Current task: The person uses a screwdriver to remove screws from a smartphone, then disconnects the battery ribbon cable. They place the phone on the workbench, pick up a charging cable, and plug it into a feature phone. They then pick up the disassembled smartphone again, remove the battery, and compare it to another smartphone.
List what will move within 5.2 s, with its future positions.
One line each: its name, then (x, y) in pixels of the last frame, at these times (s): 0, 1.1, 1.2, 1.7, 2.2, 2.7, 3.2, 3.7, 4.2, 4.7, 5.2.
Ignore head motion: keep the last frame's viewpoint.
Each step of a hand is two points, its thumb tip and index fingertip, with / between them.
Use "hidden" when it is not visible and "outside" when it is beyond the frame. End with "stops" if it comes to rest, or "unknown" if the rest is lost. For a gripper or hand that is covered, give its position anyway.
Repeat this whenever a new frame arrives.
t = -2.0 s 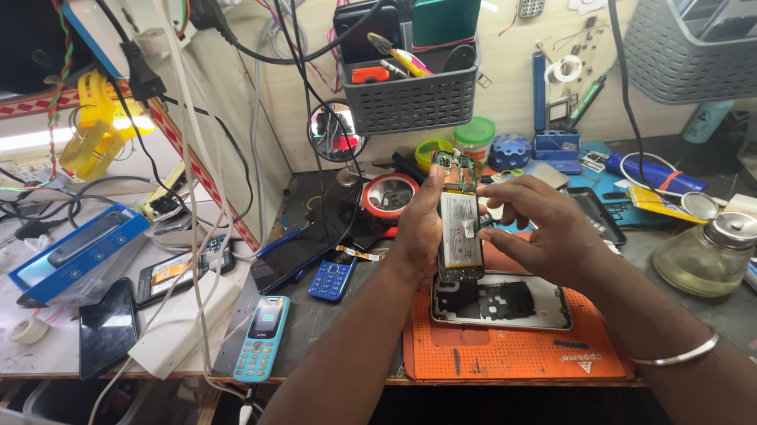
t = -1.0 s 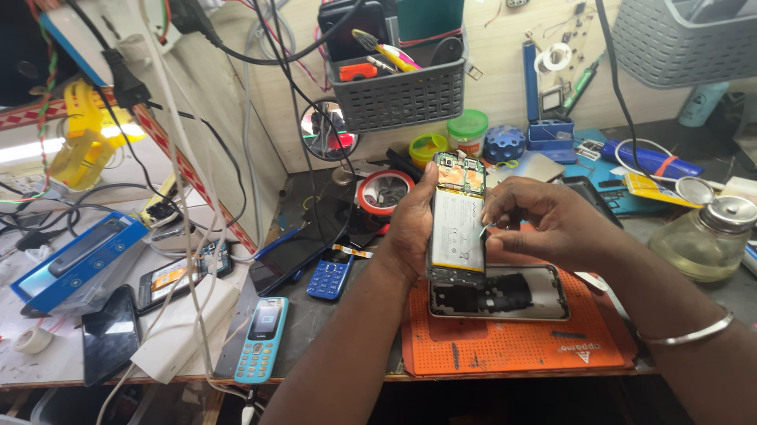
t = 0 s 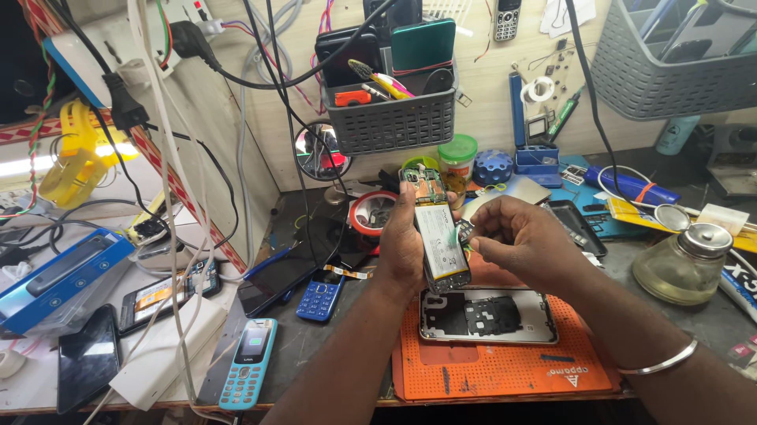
disassembled smartphone chassis: (435, 229) (443, 240) (444, 242) (440, 238) (448, 233) (446, 233) (457, 235) (461, 228) (462, 228) (457, 232) (450, 223)
white phone battery with yellow edges: (440, 241) (446, 250) (447, 252) (442, 248) (457, 243) (453, 246) (459, 250) (463, 244) (465, 246) (460, 249) (456, 248)
left hand: (398, 183)/(446, 192) (415, 183)/(462, 203) (417, 184)/(460, 201) (405, 179)/(463, 204) (417, 184)/(468, 197) (424, 190)/(464, 202) (430, 191)/(482, 207) (438, 198)/(486, 225) (455, 206)/(489, 230) (443, 208)/(486, 235) (435, 207)/(486, 232)
right hand: (473, 245)/(472, 226) (463, 249)/(473, 256) (464, 251)/(466, 255) (468, 245)/(465, 258) (481, 236)/(489, 235) (462, 257)/(489, 250) (467, 255)/(479, 247) (476, 244)/(484, 253) (481, 250)/(487, 260) (480, 255)/(479, 275) (488, 253)/(490, 275)

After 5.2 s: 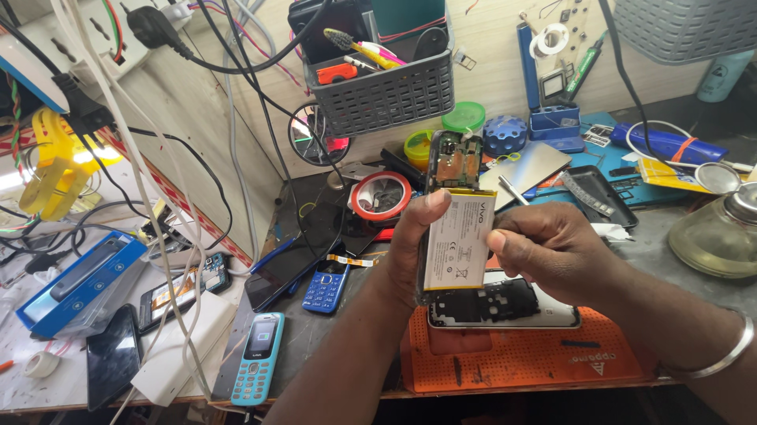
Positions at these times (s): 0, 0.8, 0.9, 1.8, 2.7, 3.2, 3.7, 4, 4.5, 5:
disassembled smartphone chassis: (451, 213) (403, 196) (404, 197) (426, 209) (426, 217) (442, 223) (438, 227) (439, 225) (413, 221) (414, 214)
white phone battery with yellow edges: (458, 241) (524, 274) (515, 293) (506, 305) stops
blue smartphone with lit screen: hidden hidden hidden outside outside outside outside outside outside (511, 203)
left hand: (430, 197)/(493, 218) (394, 170)/(421, 185) (397, 169)/(423, 184) (422, 183)/(451, 200) (428, 187)/(453, 207) (447, 198)/(469, 216) (440, 196)/(464, 214) (441, 194)/(464, 211) (386, 186)/(442, 206) (378, 173)/(444, 205)
right hand: (497, 241)/(502, 265) (536, 243)/(547, 257) (519, 253)/(533, 268) outside outside outside outside outside outside (467, 155)/(547, 156)

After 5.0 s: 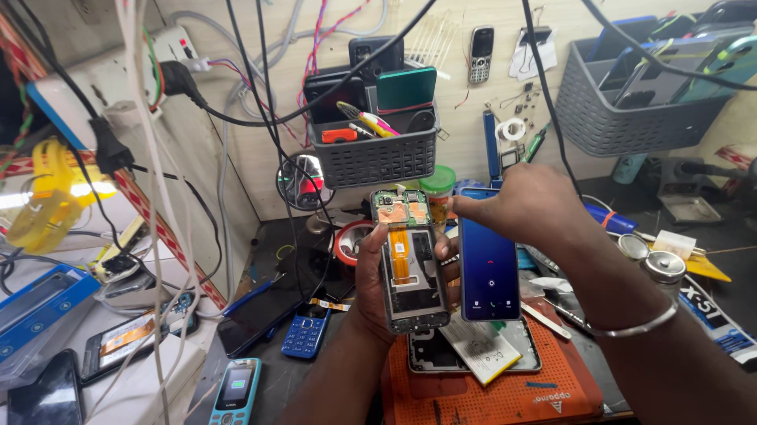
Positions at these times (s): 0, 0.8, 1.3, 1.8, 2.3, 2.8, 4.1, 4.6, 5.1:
disassembled smartphone chassis: (409, 260) (409, 259) (403, 257) (397, 255) (395, 255) (395, 255) (397, 256) (397, 251) (394, 250)
blue smartphone with lit screen: (488, 255) (468, 256) (460, 246) (455, 242) (453, 241) (453, 242) outside (679, 5) (633, 34)
left hand: (377, 220)/(437, 254) (381, 222)/(435, 241) (367, 221)/(424, 234) (362, 222)/(418, 233) (358, 222)/(416, 234) (358, 222)/(415, 234) (365, 220)/(421, 242) (366, 218)/(419, 241) (363, 216)/(417, 237)
right hand: (450, 210)/(513, 216) (477, 249)/(452, 239) (472, 290)/(437, 243) (467, 284)/(444, 246) (466, 284)/(442, 245) (466, 286)/(441, 248) (709, 105)/(717, 97) (693, 71)/(702, 63) (679, 84)/(688, 76)

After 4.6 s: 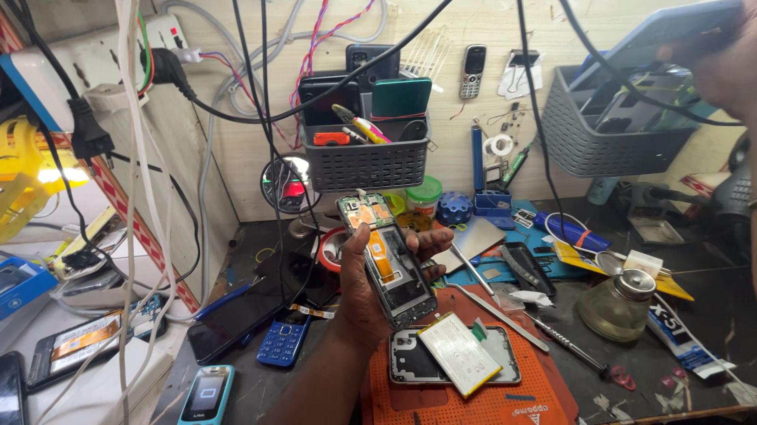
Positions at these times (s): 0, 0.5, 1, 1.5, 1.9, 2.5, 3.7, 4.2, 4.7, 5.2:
disassembled smartphone chassis: (388, 257) (385, 256) (387, 258) (382, 255) (396, 260) (413, 271) (419, 283) (400, 252) (395, 247) (393, 245)
white phone battery with yellow edges: (458, 353) (458, 353) (458, 353) (458, 353) (458, 353) (458, 353) (458, 353) (458, 353) (458, 353) (443, 336)
blue smartphone with lit screen: (656, 41) (616, 64) (628, 63) (583, 80) hidden hidden hidden hidden hidden hidden
left hand: (357, 224)/(410, 248) (355, 221)/(408, 244) (358, 220)/(410, 244) (355, 220)/(405, 243) (363, 225)/(437, 246) (398, 229)/(437, 255) (415, 236)/(434, 276) (373, 212)/(426, 228) (357, 208)/(422, 220) (359, 206)/(421, 217)
right hand: (659, 102)/(667, 96) (648, 113)/(655, 106) (650, 116)/(658, 108) unknown

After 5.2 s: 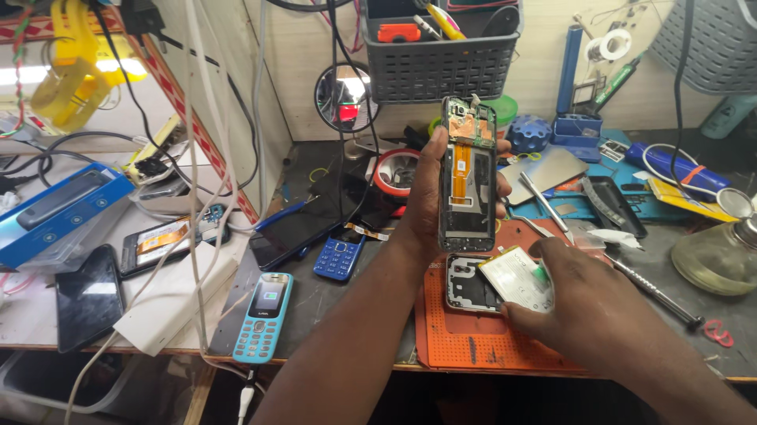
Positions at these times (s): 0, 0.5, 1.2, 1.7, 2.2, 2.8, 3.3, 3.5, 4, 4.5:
disassembled smartphone chassis: (468, 175) (472, 174) (486, 180) (498, 194) (518, 205) (522, 205) (555, 230) (556, 224) (559, 208) (561, 192)
white phone battery with yellow edges: (519, 281) (497, 283) (499, 293) stops
silver and black precision screwdriver: (651, 289) (651, 289) (638, 290) (642, 269) (624, 298) (619, 297) hidden hidden hidden (616, 304)
left hand: (432, 125)/(506, 143) (440, 125)/(512, 144) (453, 132)/(519, 154) (471, 142)/(529, 164) (490, 152)/(551, 171) (498, 155)/(553, 173) (555, 189)/(574, 184) (565, 175)/(570, 211) (539, 176)/(545, 192) (543, 182)/(565, 188)
right hand: (508, 311)/(541, 252) (534, 299)/(525, 245) (634, 303)/(631, 297) (623, 291)/(627, 272) (605, 314)/(613, 300) (599, 312)/(606, 298) (473, 251)/(474, 239) (446, 229)/(449, 217) (433, 218)/(439, 205) (564, 278)/(580, 249)

